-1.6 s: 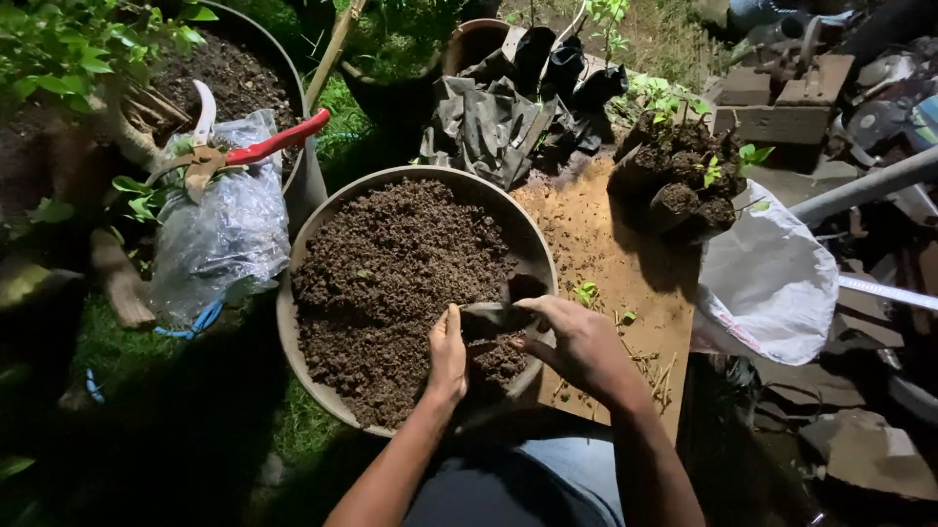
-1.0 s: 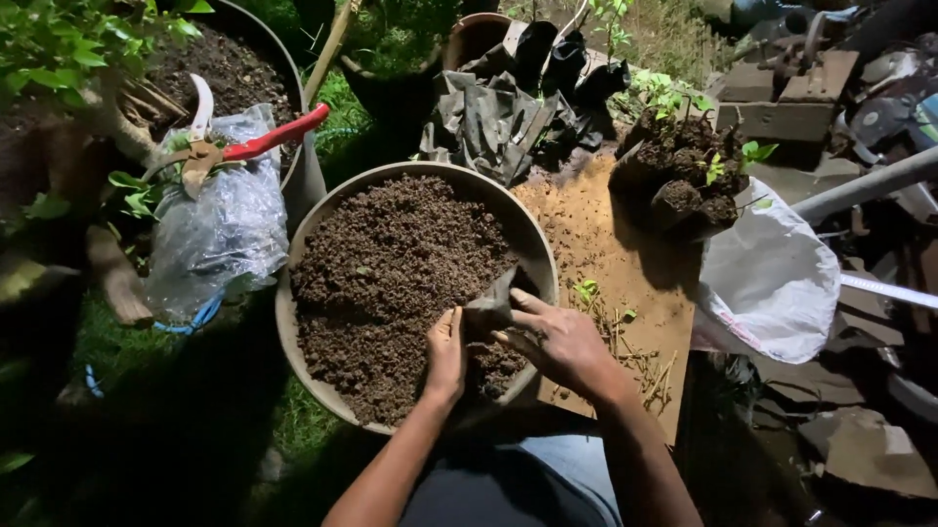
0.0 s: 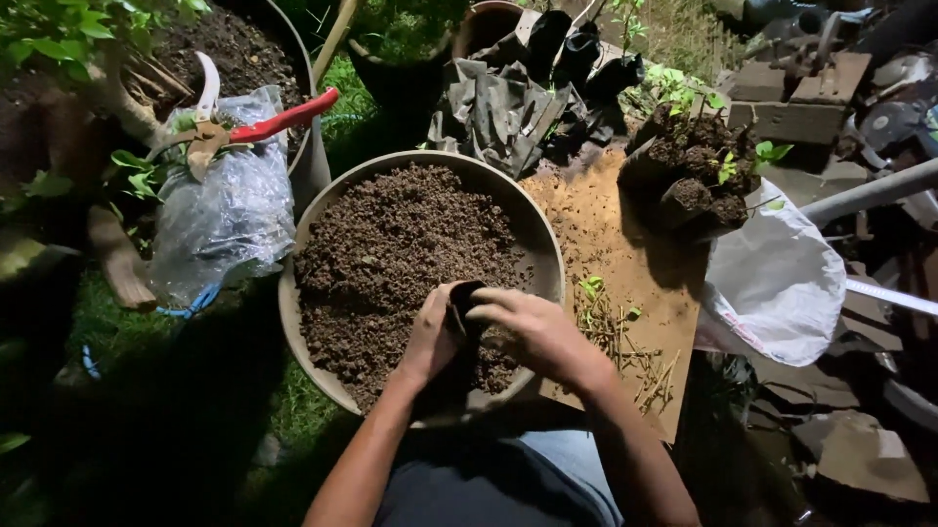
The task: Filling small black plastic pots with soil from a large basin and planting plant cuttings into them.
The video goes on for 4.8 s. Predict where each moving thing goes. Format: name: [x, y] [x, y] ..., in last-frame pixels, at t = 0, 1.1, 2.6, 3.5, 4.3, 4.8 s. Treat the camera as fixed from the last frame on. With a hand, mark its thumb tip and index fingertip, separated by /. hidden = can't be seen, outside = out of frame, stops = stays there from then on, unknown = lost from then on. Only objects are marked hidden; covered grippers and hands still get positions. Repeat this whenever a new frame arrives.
right hand: [488, 336]/[469, 319] [506, 309]/[498, 276] [483, 299]/[477, 277] [496, 224]/[473, 203] [492, 299]/[481, 284] [470, 315]/[463, 309]

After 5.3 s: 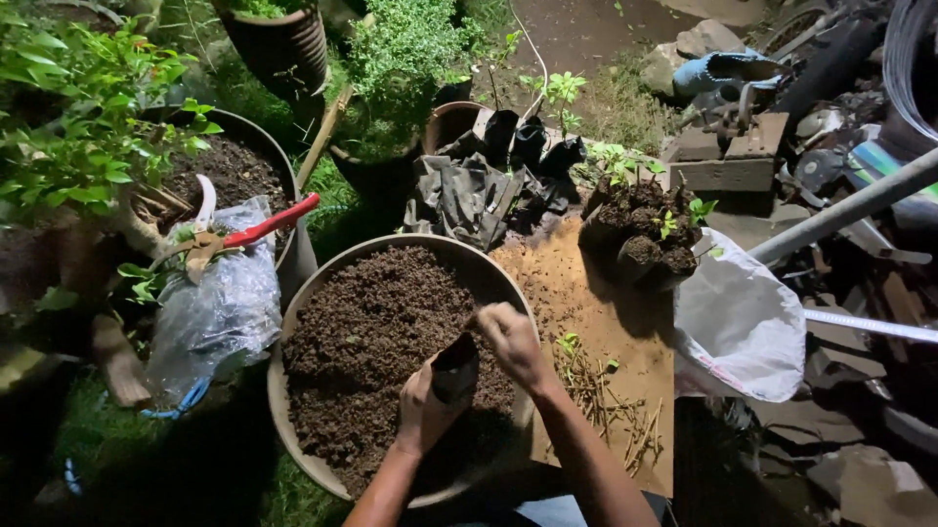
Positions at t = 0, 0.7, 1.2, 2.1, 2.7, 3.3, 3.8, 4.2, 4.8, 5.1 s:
left hand: [456, 384]/[439, 353] [441, 367]/[439, 343] [464, 380]/[427, 335] [460, 377]/[426, 338] [450, 377]/[443, 345] [441, 369]/[431, 339] [460, 380]/[426, 335] [464, 378]/[425, 339] stops
right hand: [481, 315]/[474, 325] [499, 357]/[475, 344] [493, 362]/[487, 350] [484, 346]/[479, 330] [502, 398]/[477, 387] [486, 398]/[472, 387] [455, 367]/[445, 356] [471, 335]/[465, 324] [443, 298]/[436, 286] [480, 333]/[469, 327]

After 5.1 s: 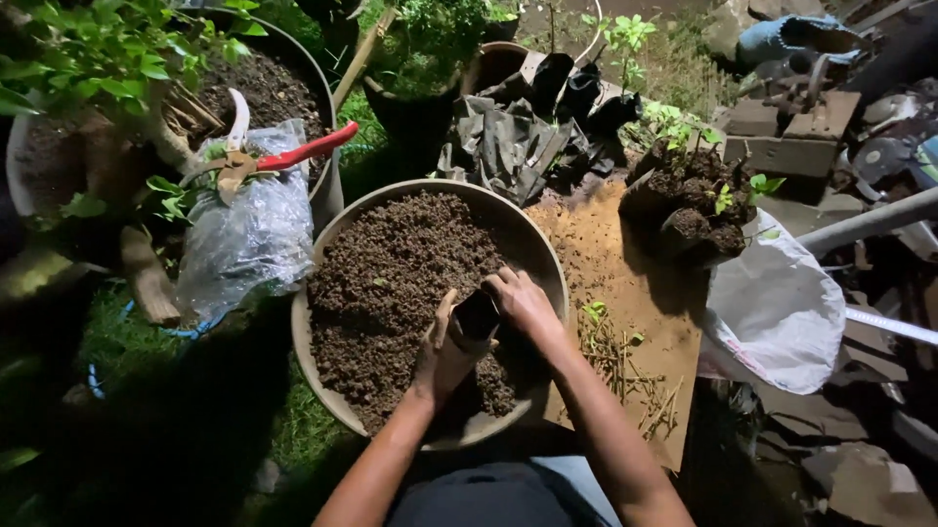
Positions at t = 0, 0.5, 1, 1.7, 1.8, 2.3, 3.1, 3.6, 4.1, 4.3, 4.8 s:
left hand: [495, 341]/[450, 286] [490, 340]/[453, 287] [492, 337]/[457, 290] [491, 339]/[461, 290] [488, 338]/[460, 292] [495, 338]/[456, 289] [485, 330]/[462, 287] [498, 338]/[462, 289] [489, 336]/[451, 291] [494, 337]/[453, 292] [469, 336]/[466, 297]
right hand: [504, 293]/[494, 286] [516, 320]/[508, 291] [494, 324]/[488, 311] [459, 223]/[440, 213] [473, 234]/[458, 223] [508, 323]/[502, 306] [497, 334]/[475, 313] [506, 294]/[499, 280] [505, 361]/[496, 352] [507, 362]/[496, 355] [498, 329]/[483, 306]

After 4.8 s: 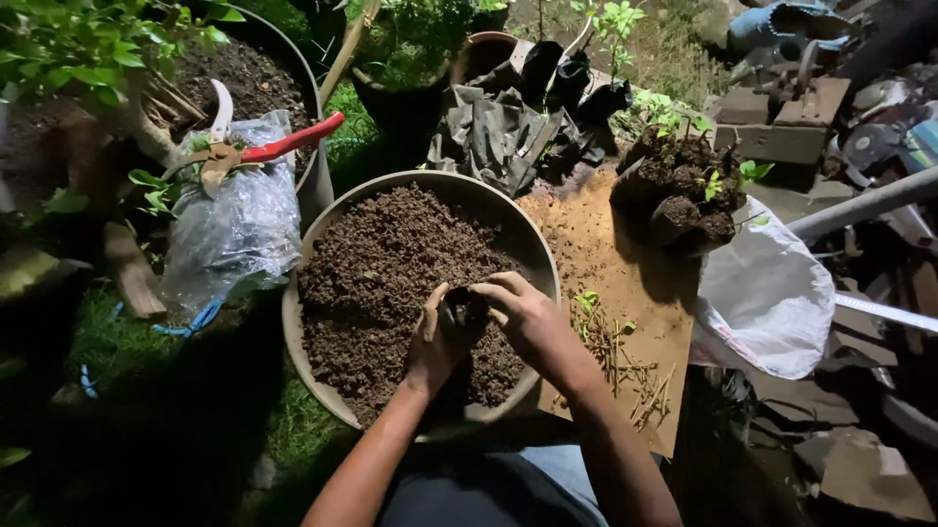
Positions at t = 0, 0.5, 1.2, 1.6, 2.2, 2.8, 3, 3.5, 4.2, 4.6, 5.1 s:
left hand: [461, 324]/[457, 285] [456, 315]/[445, 284] [476, 337]/[449, 291] [493, 353]/[436, 284] [484, 346]/[431, 283] [478, 376]/[420, 285] [446, 361]/[415, 280] [402, 337]/[419, 277] [400, 361]/[411, 281] [399, 358]/[414, 283] [485, 337]/[437, 279]
right hand: [489, 317]/[473, 293] [483, 324]/[464, 317] [498, 314]/[502, 304] [463, 351]/[481, 307] [473, 355]/[462, 294] [455, 369]/[462, 291] [443, 357]/[464, 274] [457, 349]/[472, 272] [448, 345]/[465, 288] [443, 344]/[453, 294] [488, 336]/[479, 281]

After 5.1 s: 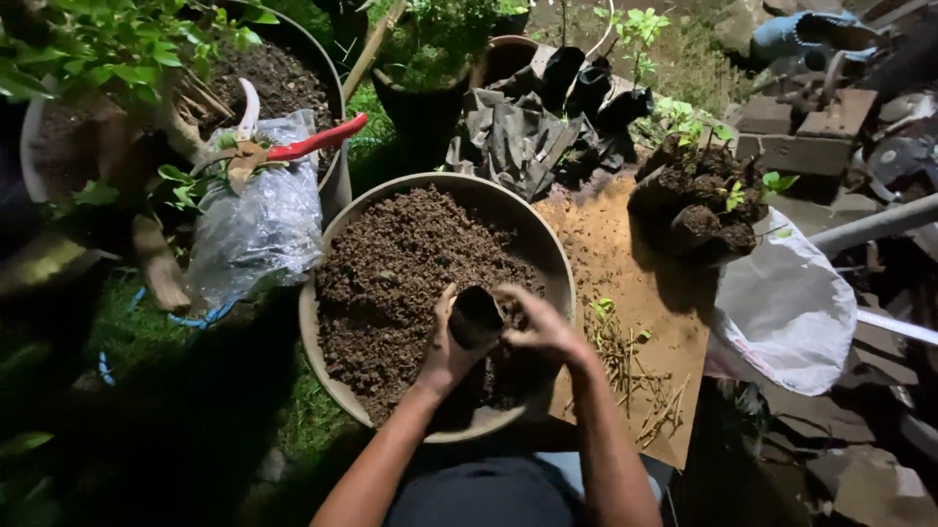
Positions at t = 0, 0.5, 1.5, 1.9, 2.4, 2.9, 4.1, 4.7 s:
right hand: [499, 342]/[492, 286] [514, 303]/[506, 293] [525, 354]/[515, 340] [494, 326]/[480, 311] [500, 271]/[501, 271] [487, 261]/[482, 247] [514, 363]/[497, 347] [523, 311]/[522, 283]

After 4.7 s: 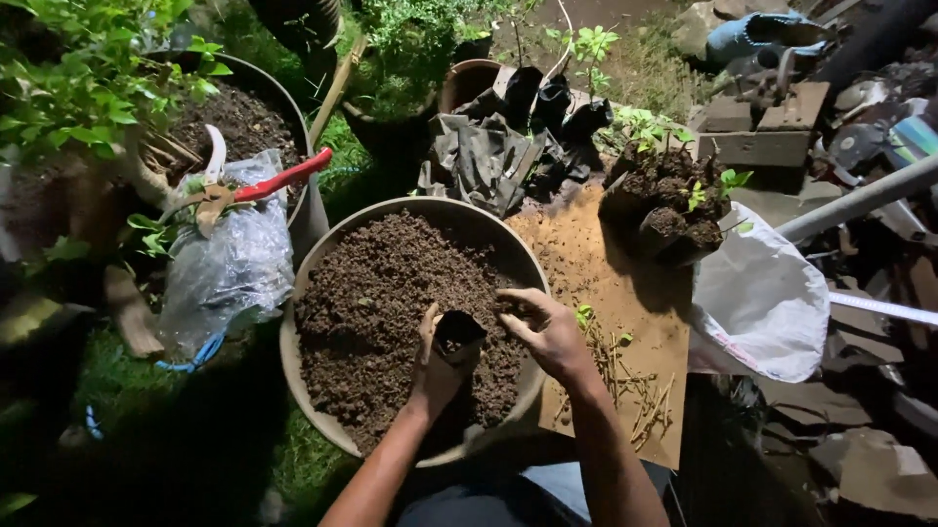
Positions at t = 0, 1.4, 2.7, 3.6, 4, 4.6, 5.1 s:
right hand: [501, 324]/[497, 297] [500, 307]/[498, 298] [504, 361]/[496, 344] [482, 339]/[463, 334] [484, 347]/[465, 343] [413, 276]/[406, 252] [491, 320]/[485, 308]

